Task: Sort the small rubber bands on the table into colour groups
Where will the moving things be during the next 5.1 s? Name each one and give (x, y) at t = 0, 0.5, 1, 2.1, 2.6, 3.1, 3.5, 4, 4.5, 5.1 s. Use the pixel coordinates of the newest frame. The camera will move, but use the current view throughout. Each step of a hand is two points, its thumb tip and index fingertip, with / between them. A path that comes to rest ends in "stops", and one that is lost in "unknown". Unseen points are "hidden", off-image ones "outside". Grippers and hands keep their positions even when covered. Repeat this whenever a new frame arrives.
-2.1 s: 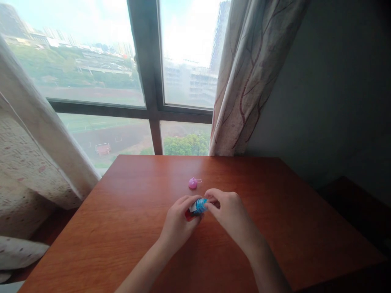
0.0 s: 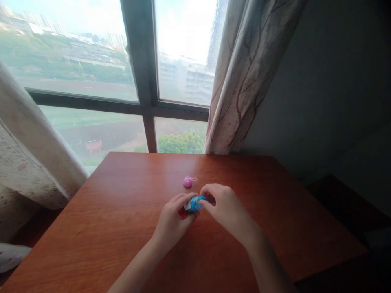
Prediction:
clear bottle of coloured rubber bands: (191, 206) (191, 208) (194, 214) (192, 214) (188, 205) (183, 212) (187, 213) (185, 215) (187, 218) (184, 209)
pink bottle cap with loop: (188, 182) (188, 182) (188, 182) (188, 182) (188, 182) (195, 184) (201, 185) (197, 189) (201, 194) (194, 189)
left hand: (196, 211)/(201, 198) (201, 214)/(201, 199) (199, 222)/(206, 205) (200, 222)/(205, 209) (198, 213)/(199, 199) (193, 200)/(192, 201) (198, 206)/(197, 198) (197, 205)/(197, 205) (198, 211)/(199, 208) (195, 203)/(195, 202)
right hand: (203, 201)/(201, 200) (206, 201)/(198, 198) (204, 205)/(200, 198) (204, 213)/(198, 208) (202, 190)/(197, 188) (185, 187)/(182, 181) (205, 179)/(200, 180) (198, 186)/(195, 184) (195, 193)/(195, 191) (198, 190)/(197, 181)

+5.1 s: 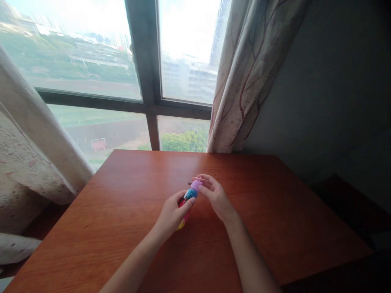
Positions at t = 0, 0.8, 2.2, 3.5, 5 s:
clear bottle of coloured rubber bands: (186, 205) (194, 213) (179, 194) (188, 206) (189, 202)
pink bottle cap with loop: (196, 186) (207, 204) (208, 185) (203, 192) (204, 191)
left hand: (197, 199)/(196, 199) (202, 214)/(203, 210) (189, 197)/(188, 184) (198, 209)/(202, 197) (195, 205)/(198, 193)
right hand: (200, 187)/(199, 178) (199, 189)/(196, 181) (197, 184)/(198, 186) (198, 186)/(194, 181) (202, 189)/(199, 186)

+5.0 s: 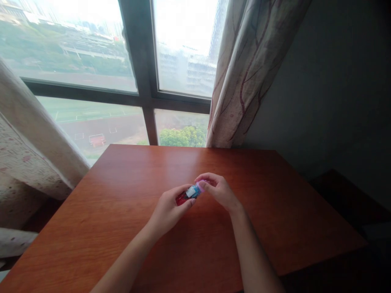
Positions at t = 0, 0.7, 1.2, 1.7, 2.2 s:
clear bottle of coloured rubber bands: (186, 196) (186, 204) (184, 208) (194, 209) (186, 197)
pink bottle cap with loop: (202, 186) (203, 187) (204, 188) (212, 204) (202, 185)
left hand: (193, 199)/(196, 188) (196, 200)/(199, 193) (193, 197)/(200, 201) (201, 214)/(206, 201) (194, 199)/(197, 188)
right hand: (200, 183)/(197, 181) (205, 191)/(199, 181) (208, 195)/(204, 186) (201, 183)/(199, 184) (200, 192)/(198, 183)

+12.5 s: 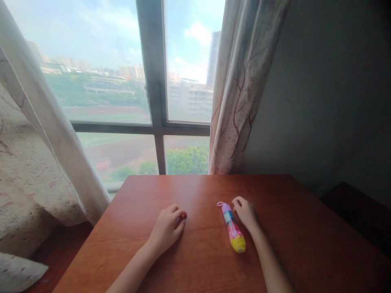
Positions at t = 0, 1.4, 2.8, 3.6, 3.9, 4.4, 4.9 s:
clear bottle of coloured rubber bands: (234, 231) (202, 249) (157, 202) (153, 205) (150, 204) (148, 204) (145, 201)
pink bottle cap with loop: (225, 208) (201, 218) (173, 211) (172, 212) (169, 212) stops
left hand: (182, 220)/(186, 220) (188, 219)/(189, 218) (154, 204)/(152, 189) (159, 200)/(157, 200) (155, 199)/(154, 198) (155, 199)/(154, 199) (151, 197)/(150, 195)
right hand: (234, 200)/(232, 206) (199, 211)/(201, 217) (175, 197)/(171, 214) (168, 209)/(169, 206) (160, 218)/(164, 206) (160, 218)/(165, 205) (164, 217)/(165, 202)

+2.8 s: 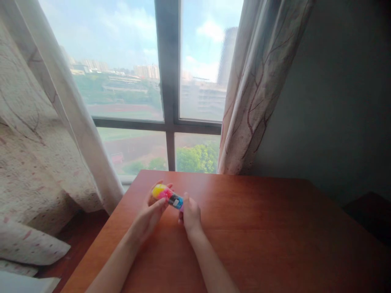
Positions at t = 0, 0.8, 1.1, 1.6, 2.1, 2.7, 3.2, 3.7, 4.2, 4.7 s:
clear bottle of coloured rubber bands: (168, 196) (164, 199) (162, 198) (160, 198) (157, 194) (139, 193) (141, 192) (145, 196) (145, 195) (139, 198)
pink bottle cap with loop: (183, 207) (182, 207) (180, 207) (180, 206) (179, 206) (167, 212) (170, 204) (174, 208) stops
left hand: (166, 198)/(164, 183) (170, 195)/(168, 194) (167, 193)/(166, 192) (167, 193)/(165, 193) (163, 191)/(162, 189) (150, 189)/(145, 187) (152, 194)/(146, 189) (158, 201)/(150, 193) (155, 197)/(151, 192) (149, 195)/(146, 191)
right hand: (186, 192)/(181, 209) (179, 204)/(180, 201) (171, 212)/(175, 201) (172, 212)/(176, 200) (175, 212)/(177, 197) (165, 220)/(165, 208) (166, 207)/(166, 200) (169, 211)/(170, 204) (171, 212)/(170, 204) (175, 215)/(173, 205)

